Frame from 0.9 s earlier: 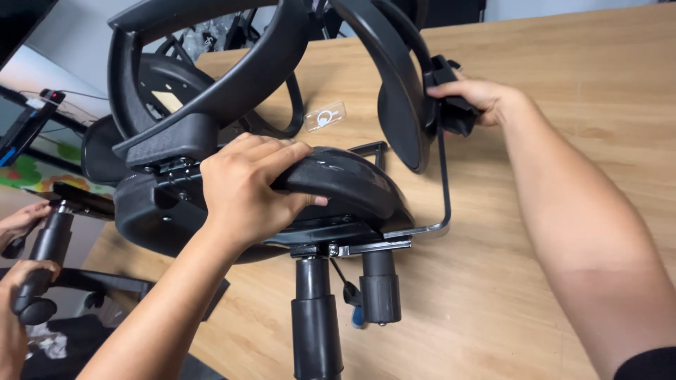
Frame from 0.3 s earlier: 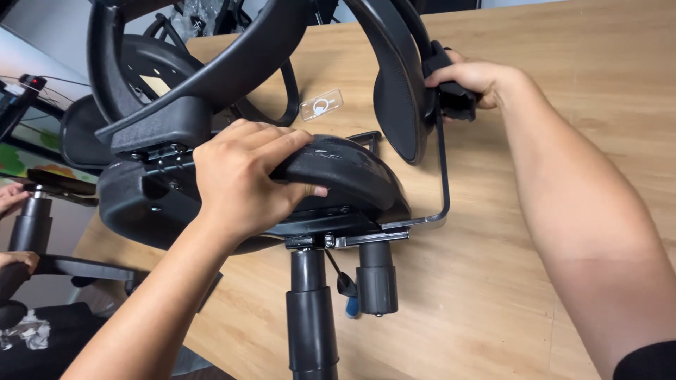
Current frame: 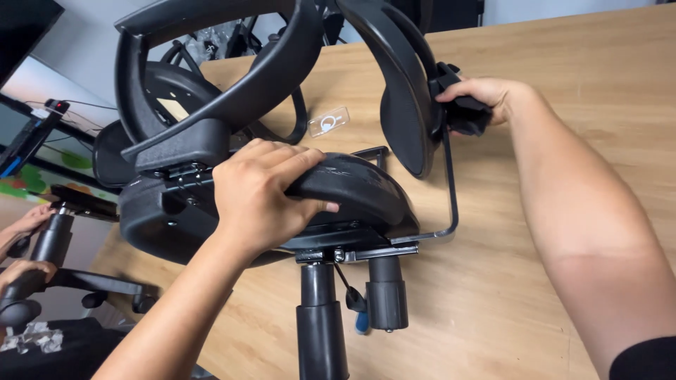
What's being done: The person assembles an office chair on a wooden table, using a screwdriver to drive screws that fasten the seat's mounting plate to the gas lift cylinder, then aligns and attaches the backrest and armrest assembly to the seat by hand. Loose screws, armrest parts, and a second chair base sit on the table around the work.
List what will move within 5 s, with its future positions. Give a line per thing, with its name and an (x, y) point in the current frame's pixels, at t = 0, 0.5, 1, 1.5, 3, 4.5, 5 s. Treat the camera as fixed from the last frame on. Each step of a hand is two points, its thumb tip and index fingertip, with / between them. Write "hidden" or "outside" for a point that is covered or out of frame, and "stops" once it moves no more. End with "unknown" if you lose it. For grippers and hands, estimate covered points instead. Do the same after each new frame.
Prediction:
black office chair with backrest and armrests: (296, 206) (299, 205) (289, 211) (291, 212) (373, 193) (420, 231) (420, 251)
left hand: (331, 209)/(318, 156) (333, 203)/(318, 153) (331, 212)/(320, 161) (335, 216)/(324, 167) (551, 219)/(553, 209) (410, 233)/(407, 152) (440, 260)/(446, 189)
right hand: (438, 96)/(433, 93) (423, 105)/(430, 82) (426, 98)/(429, 84) (436, 93)/(420, 98) (607, 191)/(548, 167) outside outside

